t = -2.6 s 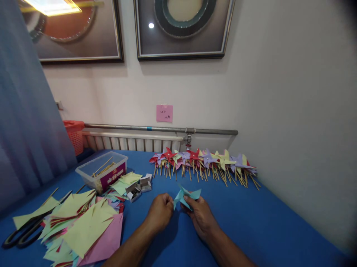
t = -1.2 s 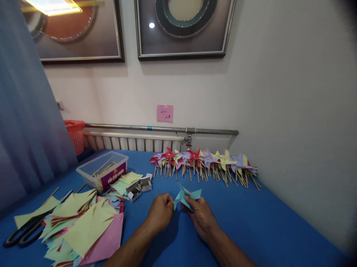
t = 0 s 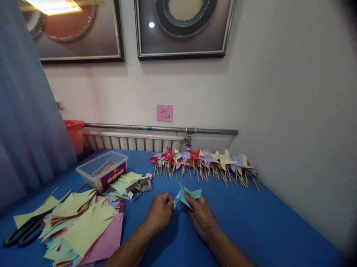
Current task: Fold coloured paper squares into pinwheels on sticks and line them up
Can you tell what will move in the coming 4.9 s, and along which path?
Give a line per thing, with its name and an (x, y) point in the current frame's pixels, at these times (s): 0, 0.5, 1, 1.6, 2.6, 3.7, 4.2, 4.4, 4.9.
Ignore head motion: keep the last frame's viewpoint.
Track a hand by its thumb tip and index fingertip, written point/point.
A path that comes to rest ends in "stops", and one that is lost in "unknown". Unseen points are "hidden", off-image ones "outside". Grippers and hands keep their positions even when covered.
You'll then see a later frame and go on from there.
left hand: (171, 202)/(173, 206) (170, 203)/(172, 207) (171, 203)/(172, 207) (171, 203)/(173, 207) (173, 203)/(175, 209) (173, 203)/(175, 209) (174, 204)/(176, 210) (174, 204)/(176, 210) (176, 209)/(177, 213)

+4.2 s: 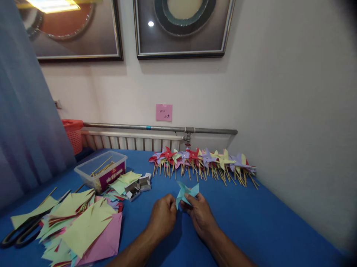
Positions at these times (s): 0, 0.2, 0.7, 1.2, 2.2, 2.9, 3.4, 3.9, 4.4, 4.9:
light blue paper pinwheel: (186, 194) (186, 194) (188, 194) (174, 182) (169, 178) (165, 176) (168, 179) (169, 178) (177, 168) (180, 154)
thin wooden stick: hidden hidden (178, 210) (170, 209) (172, 203) (170, 202) (171, 203) (172, 203) (180, 186) (178, 167)
left hand: (173, 203)/(175, 209) (172, 204)/(175, 210) (175, 209)/(176, 213) (174, 198)/(170, 201) (173, 195)/(169, 200) (172, 191)/(168, 197) (174, 193)/(169, 199) (174, 195)/(170, 200) (174, 205)/(175, 209) (175, 207)/(177, 209)
right hand: (183, 192)/(186, 190) (183, 192)/(186, 190) (185, 191)/(188, 188) (182, 193)/(183, 199) (174, 212)/(175, 216) (173, 212)/(173, 215) (172, 209)/(174, 215) (175, 212)/(174, 216) (183, 192)/(181, 196) (179, 171)/(179, 173)

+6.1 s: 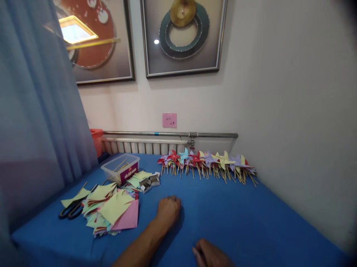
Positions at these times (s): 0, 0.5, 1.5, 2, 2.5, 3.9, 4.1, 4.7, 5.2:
pale yellow paper square: (117, 206) (117, 206) (107, 206) (160, 261) outside (183, 191) (184, 191) (182, 192) (182, 194)
left hand: (176, 206)/(177, 208) (117, 229)/(119, 227) (97, 203)/(99, 201) (150, 266)/(153, 265) outside (178, 185)/(175, 188) (181, 184)/(177, 188) (178, 187)/(175, 191) (175, 189)/(175, 192)

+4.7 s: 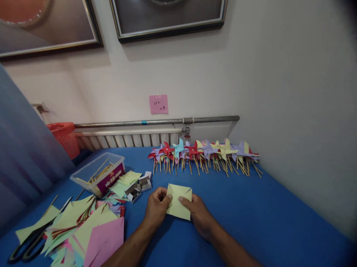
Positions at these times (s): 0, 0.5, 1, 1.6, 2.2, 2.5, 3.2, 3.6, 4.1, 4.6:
pale yellow paper square: (179, 201) (178, 203) (181, 204) (181, 205) (177, 204) (175, 208) (175, 205) (174, 206) (174, 207) (170, 204)
left hand: (173, 194)/(170, 197) (170, 196)/(170, 199) (169, 200)/(176, 200) (170, 202)/(176, 203) (172, 199)/(171, 204) (174, 202)/(169, 206) (173, 200)/(170, 204) (172, 201)/(169, 205) (174, 203)/(169, 205) (170, 199)/(165, 202)
right hand: (178, 195)/(174, 192) (179, 193)/(174, 195) (178, 194)/(175, 196) (176, 202)/(174, 194) (176, 203)/(175, 196) (174, 207)/(171, 197) (173, 204)/(172, 198) (173, 205)/(171, 199) (173, 206)/(168, 200) (176, 200)/(172, 194)

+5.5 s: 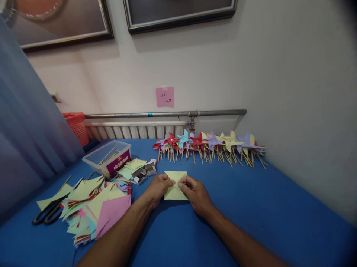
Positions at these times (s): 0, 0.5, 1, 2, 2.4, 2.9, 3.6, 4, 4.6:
pale yellow paper square: (176, 185) (177, 185) (178, 186) (172, 179) (172, 178) (175, 179) (178, 182) stops
left hand: (176, 182)/(171, 184) (179, 183)/(174, 184) (180, 180)/(174, 185) (171, 176)/(168, 179) (176, 177)/(171, 180) (178, 178)/(174, 182) (180, 183)/(174, 185) stops
right hand: (180, 183)/(180, 188) (179, 182)/(181, 184) (180, 182)/(182, 181) (175, 194)/(175, 170) (175, 188)/(174, 189) (179, 182)/(184, 180) (176, 184)/(176, 177) (177, 182)/(176, 177) (183, 175)/(180, 178)

